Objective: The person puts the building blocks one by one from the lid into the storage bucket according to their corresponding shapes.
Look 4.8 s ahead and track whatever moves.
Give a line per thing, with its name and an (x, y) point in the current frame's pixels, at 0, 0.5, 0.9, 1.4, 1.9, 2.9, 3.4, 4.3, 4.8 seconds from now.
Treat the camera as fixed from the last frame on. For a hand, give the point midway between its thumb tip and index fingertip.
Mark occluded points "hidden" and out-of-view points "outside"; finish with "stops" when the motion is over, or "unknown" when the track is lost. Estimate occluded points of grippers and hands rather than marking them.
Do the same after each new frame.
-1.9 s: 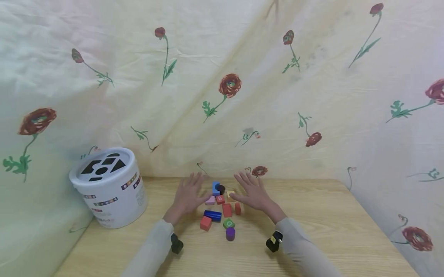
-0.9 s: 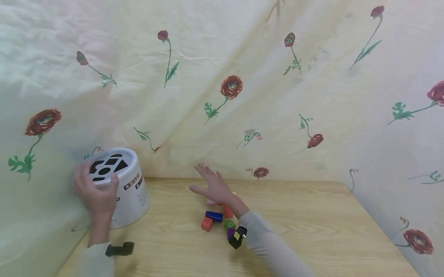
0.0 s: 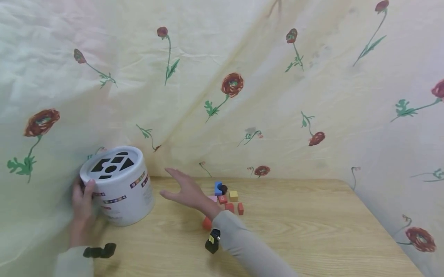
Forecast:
white shape-sorter bucket: (119, 186) (133, 186) (144, 185) (160, 184) (177, 183) (197, 182) stops
left hand: (93, 176) (104, 172) (118, 169) (137, 167) (156, 166) (178, 166) (180, 160) (184, 158) (184, 157)
right hand: (170, 179) (170, 176) (171, 173) (187, 171) (205, 170) (226, 171) (229, 171) (246, 194) (249, 205)

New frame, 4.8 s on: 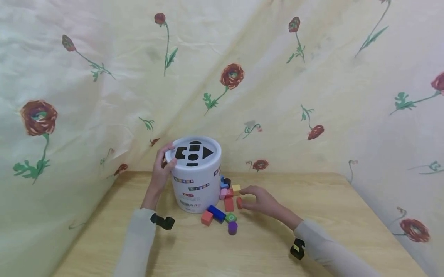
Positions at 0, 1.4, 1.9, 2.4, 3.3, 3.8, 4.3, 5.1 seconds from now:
small red rectangular block: (239, 202) (239, 202) (239, 197) (238, 179) (213, 152) (197, 156) (192, 161) (191, 162)
right hand: (247, 199) (245, 204) (245, 198) (244, 179) (221, 153) (205, 156) (200, 160) (199, 161)

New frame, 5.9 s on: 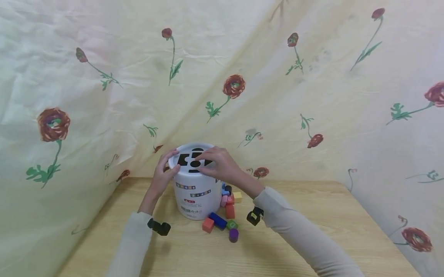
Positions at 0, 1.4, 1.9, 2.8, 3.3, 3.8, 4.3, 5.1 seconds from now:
pink block: (224, 200) (224, 200) (224, 200) (224, 201) (224, 201) (224, 201) (226, 187) (229, 164)
right hand: (205, 165) (234, 190) (232, 200) (230, 202) (230, 203) (231, 202) (234, 189) (235, 165)

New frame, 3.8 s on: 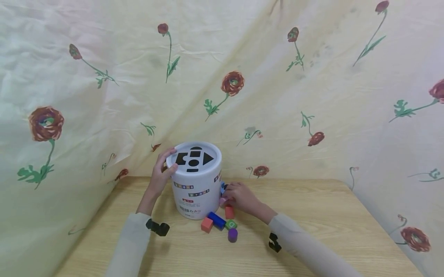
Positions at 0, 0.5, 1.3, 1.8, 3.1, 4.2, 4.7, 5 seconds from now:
pink block: (223, 201) (225, 187) (227, 163) (215, 150) (194, 142) (196, 143) hidden hidden
right hand: (230, 201) (233, 188) (234, 164) (224, 152) (201, 143) (204, 144) stops

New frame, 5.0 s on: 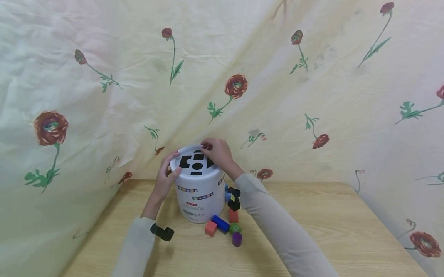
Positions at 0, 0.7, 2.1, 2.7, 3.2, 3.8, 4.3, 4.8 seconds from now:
right hand: (208, 147) (207, 144) (246, 176) (248, 195) (249, 198) (251, 199) (252, 202) (254, 204)

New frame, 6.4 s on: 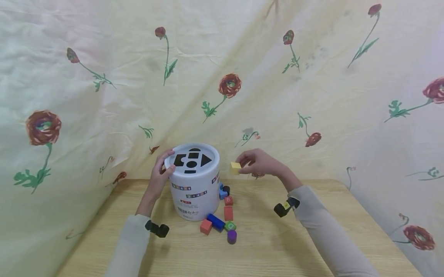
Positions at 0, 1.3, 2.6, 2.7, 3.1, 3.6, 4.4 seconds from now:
yellow cube block: (235, 168) (200, 151) (193, 153) (193, 153) hidden hidden hidden
right hand: (245, 168) (210, 151) (203, 153) (203, 153) (203, 153) (208, 152) (230, 154)

